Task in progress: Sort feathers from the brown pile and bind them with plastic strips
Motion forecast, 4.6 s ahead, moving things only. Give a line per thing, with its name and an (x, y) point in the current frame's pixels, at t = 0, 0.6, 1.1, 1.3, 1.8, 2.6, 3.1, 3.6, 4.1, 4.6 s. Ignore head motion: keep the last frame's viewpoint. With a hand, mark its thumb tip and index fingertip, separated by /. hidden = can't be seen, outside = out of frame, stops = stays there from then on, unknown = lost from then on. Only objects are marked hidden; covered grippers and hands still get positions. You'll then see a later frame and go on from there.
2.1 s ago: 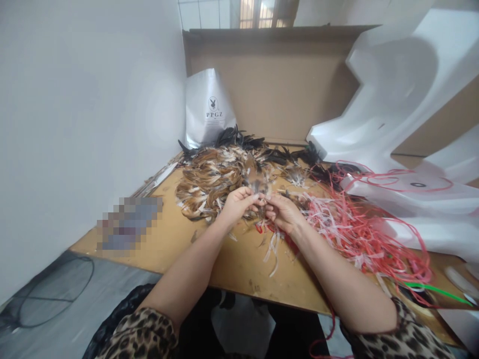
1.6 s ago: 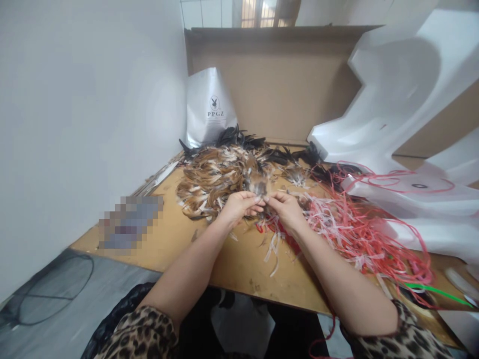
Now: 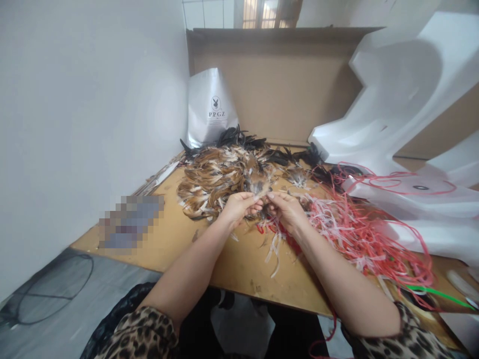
small bunch of brown feathers: (258, 186) (258, 187) (256, 184) (256, 184) (257, 186) (261, 188) (261, 188) (251, 177) (251, 177) (260, 184)
left hand: (260, 198)/(261, 200) (264, 201)/(263, 203) (259, 197)/(259, 199) (258, 196)/(259, 198) (260, 201)/(261, 201) (268, 205)/(266, 207) (268, 203)/(267, 207) (247, 186)/(249, 189) (249, 186)/(250, 190) (263, 197)/(263, 202)
right hand: (270, 196)/(268, 197) (267, 200)/(265, 199) (262, 216)/(268, 219) (266, 216)/(269, 219) (273, 198)/(277, 201) (267, 200)/(269, 204) (267, 199)/(268, 203) (257, 213)/(255, 213) (257, 209)/(257, 212) (271, 194)/(270, 198)

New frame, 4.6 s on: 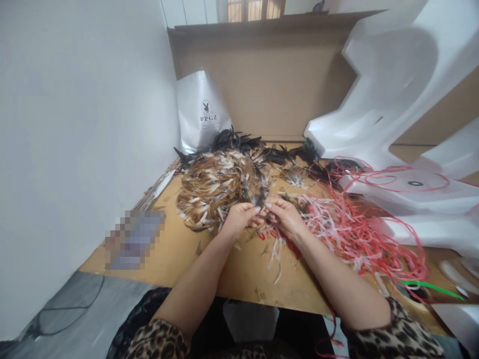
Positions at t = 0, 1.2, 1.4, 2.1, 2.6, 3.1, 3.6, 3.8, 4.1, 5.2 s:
small bunch of brown feathers: (257, 194) (249, 188) (249, 188) (249, 190) (249, 191) (250, 190) (251, 192) (254, 195) stops
left hand: (261, 209)/(262, 211) (247, 199)/(248, 201) (246, 198)/(248, 201) (250, 201)/(251, 202) (251, 202)/(252, 203) (251, 202)/(252, 203) (253, 204)/(254, 205) (258, 206)/(257, 208) stops
right hand: (268, 205)/(268, 208) (265, 212)/(265, 214) (262, 216)/(263, 218) (267, 208)/(268, 210) (257, 218)/(260, 216) (261, 215)/(262, 216) (268, 205)/(271, 207) (266, 206)/(269, 208) (263, 209)/(265, 208) (267, 208)/(267, 209)

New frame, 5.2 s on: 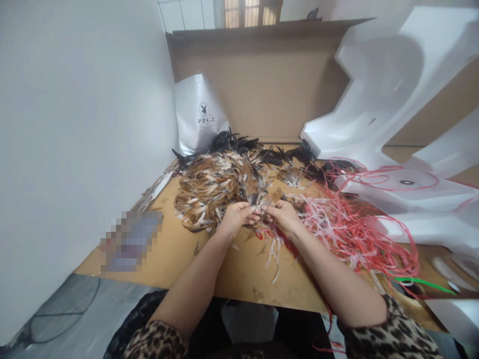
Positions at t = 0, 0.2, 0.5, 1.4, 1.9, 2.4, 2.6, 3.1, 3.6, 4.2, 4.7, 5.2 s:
small bunch of brown feathers: (254, 195) (255, 196) (255, 197) (256, 197) (254, 195) (255, 196) (256, 196) (256, 196) (253, 198) (252, 199) (256, 200) (263, 203)
left hand: (257, 207)/(257, 209) (260, 210)/(259, 211) (260, 213)/(259, 214) (261, 213)/(261, 214) (255, 207)/(256, 210) (259, 211)/(261, 212) (260, 211)/(260, 212) (258, 209)/(261, 213) (257, 206)/(261, 214) (262, 213)/(262, 216) (264, 213)/(264, 217) (263, 217)/(265, 221)

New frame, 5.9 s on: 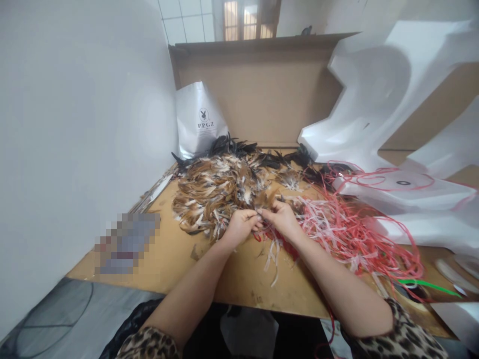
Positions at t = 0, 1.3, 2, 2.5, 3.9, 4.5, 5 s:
small bunch of brown feathers: (261, 202) (242, 192) (246, 194) (253, 200) stops
left hand: (261, 218)/(265, 221) (247, 204)/(251, 204) (251, 208)/(254, 207) (259, 215)/(262, 214) (261, 216)/(263, 217) stops

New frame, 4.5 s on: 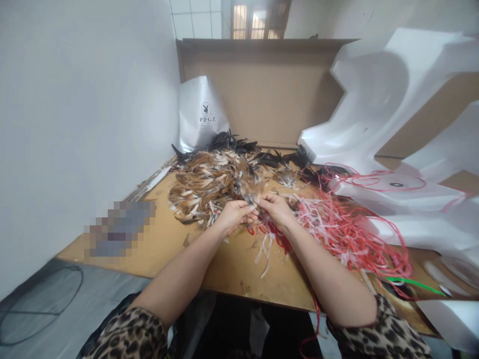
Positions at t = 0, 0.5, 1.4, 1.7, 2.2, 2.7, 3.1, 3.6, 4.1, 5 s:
small bunch of brown feathers: (251, 191) (251, 192) (247, 186) (243, 183) (238, 180) (238, 180) (243, 186) (247, 189) (249, 189) (241, 180)
left hand: (256, 207)/(256, 211) (257, 206)/(258, 211) (252, 201)/(255, 204) (248, 198)/(251, 199) (241, 192)/(244, 193) (242, 193)/(244, 194) (249, 199)/(251, 201) (251, 203)/(254, 205) (253, 202)/(254, 206) (243, 193)/(244, 196)
right hand: (257, 200)/(259, 203) (257, 201)/(258, 203) (252, 206)/(254, 205) (254, 204)/(255, 201) (252, 209)/(252, 211) (254, 206)/(255, 207) (259, 197)/(261, 200) (256, 198)/(257, 201) (255, 199)/(258, 201) (253, 206)/(255, 209)

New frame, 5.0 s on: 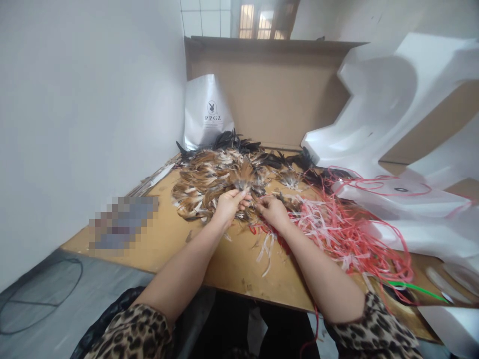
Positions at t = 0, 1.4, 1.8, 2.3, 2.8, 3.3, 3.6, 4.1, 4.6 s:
small bunch of brown feathers: (245, 178) (254, 194) (254, 194) (255, 193) (253, 192) (254, 199) (258, 204) (255, 191) (255, 203)
long red plastic strip: (317, 315) (313, 288) stops
left hand: (247, 192)/(249, 195) (255, 209)/(260, 211) (255, 210)/(258, 211) (255, 209)/(260, 210) (256, 205)/(256, 207) (260, 218)/(259, 221) (267, 227)/(264, 230) (258, 203)/(258, 207) (258, 224)/(258, 229)
right hand: (256, 205)/(258, 208) (263, 211)/(262, 211) (262, 210)/(260, 210) (264, 209)/(263, 210) (264, 208)/(262, 210) (260, 213)/(259, 216) (264, 216)/(264, 217) (262, 203)/(261, 206) (261, 216)/(261, 219)

